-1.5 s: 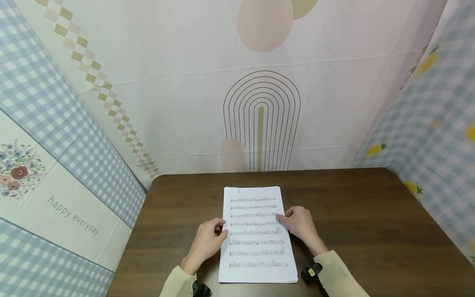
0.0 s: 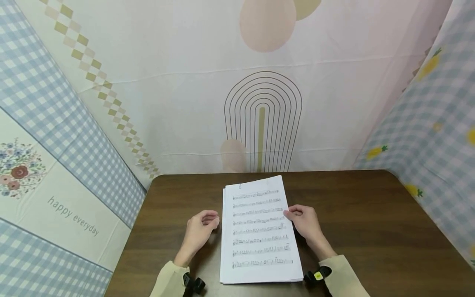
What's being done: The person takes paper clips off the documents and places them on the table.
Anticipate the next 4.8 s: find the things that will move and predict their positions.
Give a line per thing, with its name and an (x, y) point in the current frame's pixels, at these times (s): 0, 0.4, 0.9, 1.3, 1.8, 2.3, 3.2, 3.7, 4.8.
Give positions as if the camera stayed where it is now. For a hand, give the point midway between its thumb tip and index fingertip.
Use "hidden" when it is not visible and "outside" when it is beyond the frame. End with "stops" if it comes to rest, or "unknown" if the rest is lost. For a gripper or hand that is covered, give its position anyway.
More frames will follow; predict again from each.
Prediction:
sheet music pages: (259, 228) (258, 233) (256, 239) (254, 241) (258, 250) (258, 254) (261, 256) (258, 257) (251, 256)
yellow paper clip: (268, 181) (268, 181) (268, 181) (268, 181) (268, 181) (270, 201) (274, 200) (277, 197) (293, 207)
left hand: (220, 217) (222, 215) (227, 221) (228, 224) (232, 229) (232, 231) (234, 233) (232, 235) (226, 235)
right hand: (286, 211) (285, 214) (285, 221) (285, 222) (280, 195) (274, 199) (277, 203) (281, 201) (296, 209)

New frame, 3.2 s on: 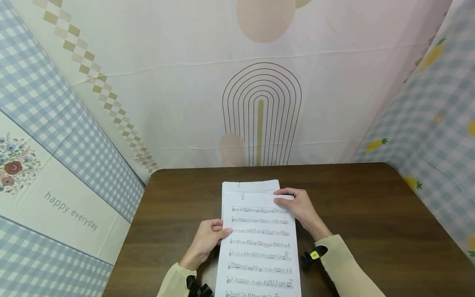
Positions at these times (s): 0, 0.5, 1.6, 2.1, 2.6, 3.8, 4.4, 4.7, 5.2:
sheet music pages: (260, 249) (258, 250) (251, 248) (251, 249) (251, 249) (253, 249) (255, 252) (257, 254) (261, 257)
yellow paper clip: (275, 196) (279, 193) (294, 203) (297, 213) (297, 215) hidden hidden hidden hidden
right hand: (276, 197) (280, 195) (296, 203) (298, 211) (298, 213) (298, 206) (280, 193) (268, 194) (249, 204)

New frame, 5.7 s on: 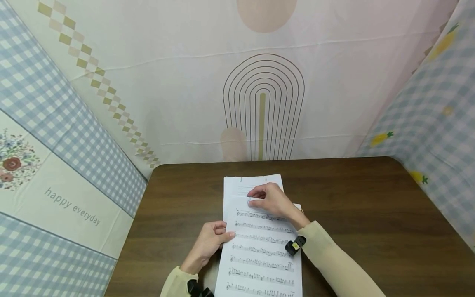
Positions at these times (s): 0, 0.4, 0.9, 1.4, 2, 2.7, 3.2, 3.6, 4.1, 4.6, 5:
sheet music pages: (263, 252) (263, 252) (264, 252) (264, 253) (261, 255) (255, 253) (253, 251) (253, 250) (253, 250) (252, 248) (251, 246)
blue paper clip: (249, 200) (248, 201) (248, 200) (251, 200) (259, 192) (282, 191) (297, 198) (303, 202) (304, 207) stops
left hand: (237, 232) (237, 232) (238, 232) (239, 233) (237, 235) (230, 232) (228, 231) (228, 230) (227, 230) stops
right hand: (250, 201) (248, 201) (249, 200) (251, 200) (260, 194) (283, 192) (296, 198) (304, 201) (305, 205) stops

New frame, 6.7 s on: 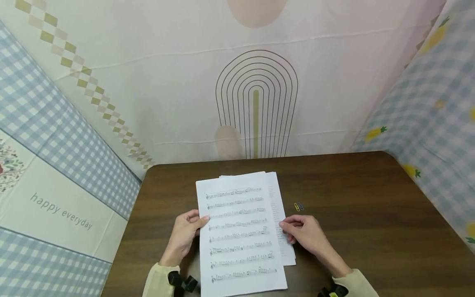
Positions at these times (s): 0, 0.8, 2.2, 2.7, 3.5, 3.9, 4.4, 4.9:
sheet music pages: (238, 231) (203, 224) (180, 222) stops
printed text document: (276, 213) (276, 213) (276, 213) (276, 213) (276, 213) (276, 213) (250, 219) (257, 220)
left hand: (211, 216) (178, 206) (160, 203) (159, 203) (158, 203) (157, 202) (166, 200) (193, 204)
right hand: (281, 224) (286, 227) (287, 227) (287, 224) (282, 220) (282, 220) (286, 218) (290, 212)

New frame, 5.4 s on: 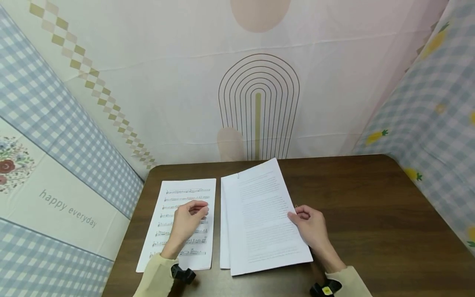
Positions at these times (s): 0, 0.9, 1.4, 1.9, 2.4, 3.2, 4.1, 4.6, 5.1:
printed text document: (262, 218) (255, 228) (254, 231) (254, 238) (255, 245) (257, 248) stops
left hand: (210, 207) (226, 210) (226, 214) (228, 218) (231, 223) (232, 226) stops
right hand: (292, 214) (286, 226) (284, 232) (288, 218) (284, 191) (274, 194) (277, 194) (279, 195) (284, 192)

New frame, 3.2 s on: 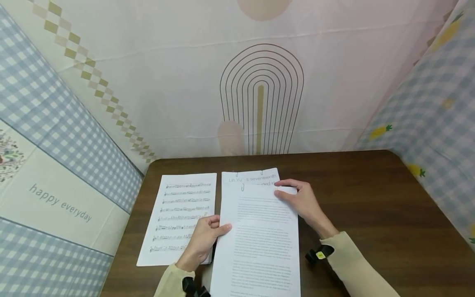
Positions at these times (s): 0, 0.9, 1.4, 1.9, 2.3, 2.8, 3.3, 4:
pale paper clip: (275, 190) (277, 191) (279, 191) (283, 189) (293, 185) (303, 189) (308, 196) (307, 201)
right hand: (276, 190) (279, 190) (281, 191) (285, 188) (294, 184) (305, 188) (308, 195) (307, 200)

